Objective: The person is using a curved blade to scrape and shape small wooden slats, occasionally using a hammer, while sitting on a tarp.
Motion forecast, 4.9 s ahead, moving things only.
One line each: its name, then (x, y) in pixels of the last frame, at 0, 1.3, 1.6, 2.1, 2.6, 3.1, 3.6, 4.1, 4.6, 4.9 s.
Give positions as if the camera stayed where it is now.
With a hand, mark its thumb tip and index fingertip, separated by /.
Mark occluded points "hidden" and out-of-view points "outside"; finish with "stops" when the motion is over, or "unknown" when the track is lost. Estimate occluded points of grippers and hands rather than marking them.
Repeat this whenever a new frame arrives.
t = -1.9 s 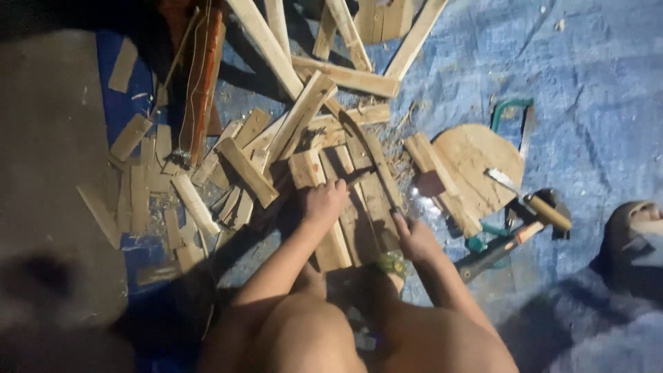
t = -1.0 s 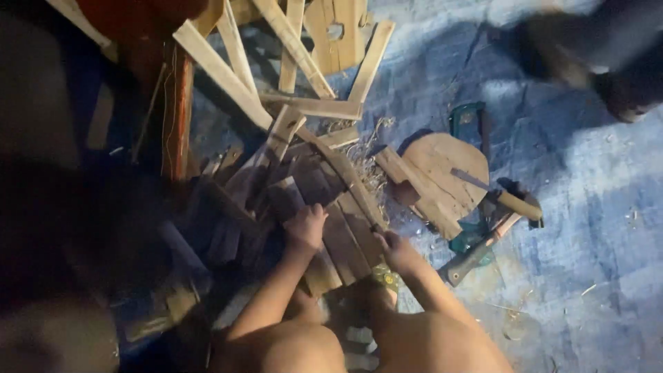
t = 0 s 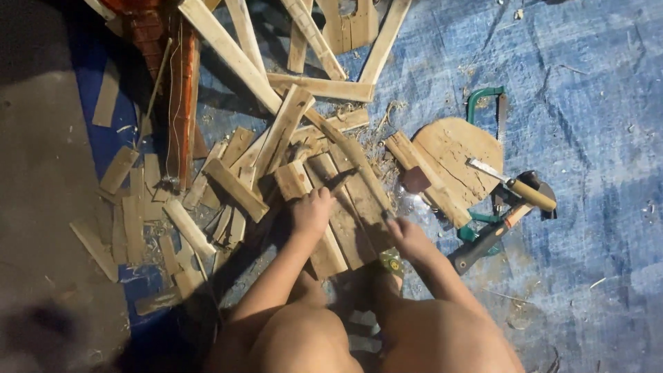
long curved machete: (366, 174) (363, 175) (377, 142) (378, 172) (356, 172) (366, 179) (375, 183) (376, 172) (362, 173) (368, 166)

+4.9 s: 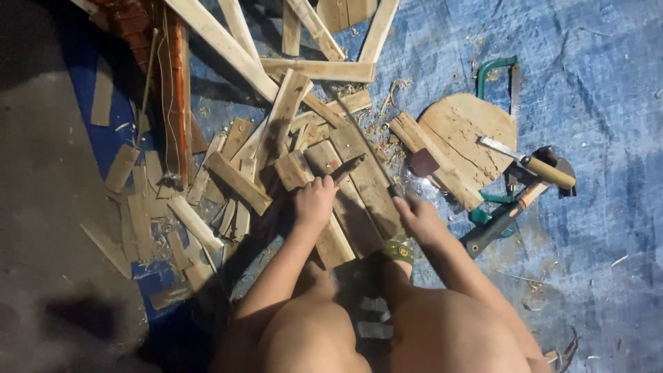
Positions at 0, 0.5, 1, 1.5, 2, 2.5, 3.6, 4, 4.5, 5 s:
long curved machete: (372, 151) (366, 157) (371, 128) (369, 156) (371, 158) (371, 159) (374, 164) (385, 162) (373, 161) (371, 158)
right hand: (396, 201)/(402, 216) (387, 204)/(389, 215) (405, 196)/(409, 204) (391, 207)/(395, 220) (394, 211)/(399, 220) (393, 213)/(400, 217) (395, 217)/(398, 227) (404, 203)/(406, 212) (393, 214)/(398, 218) (390, 208)/(394, 216)

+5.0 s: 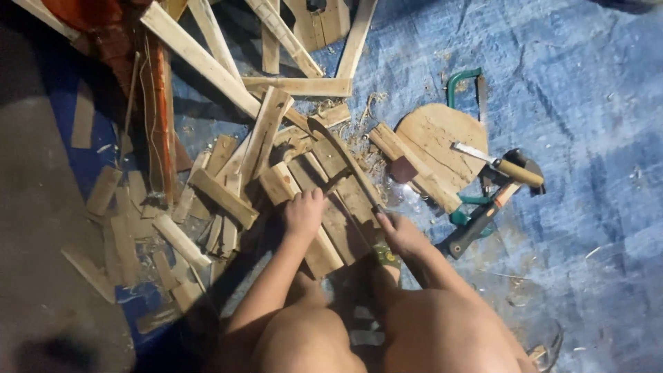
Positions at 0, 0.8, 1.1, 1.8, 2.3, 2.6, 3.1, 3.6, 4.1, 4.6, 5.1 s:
long curved machete: (354, 167) (351, 166) (357, 133) (352, 169) (353, 168) (371, 120) (354, 172) (353, 168) (349, 163) (362, 171) (356, 134)
right hand: (375, 215)/(380, 223) (370, 210)/(375, 222) (390, 208)/(391, 215) (378, 218)/(390, 221) (370, 216)/(375, 226) (394, 204)/(395, 214) (375, 218)/(380, 224) (381, 213)/(385, 230) (375, 209)/(384, 224) (388, 213)/(393, 227) (388, 215)/(390, 223)

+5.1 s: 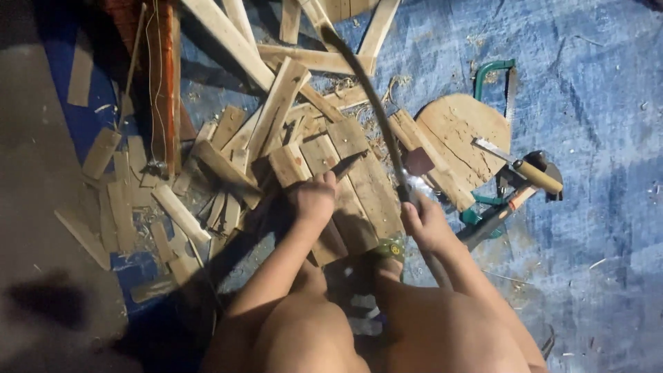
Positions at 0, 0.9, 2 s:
long curved machete: (380, 116) (386, 164) (388, 115)

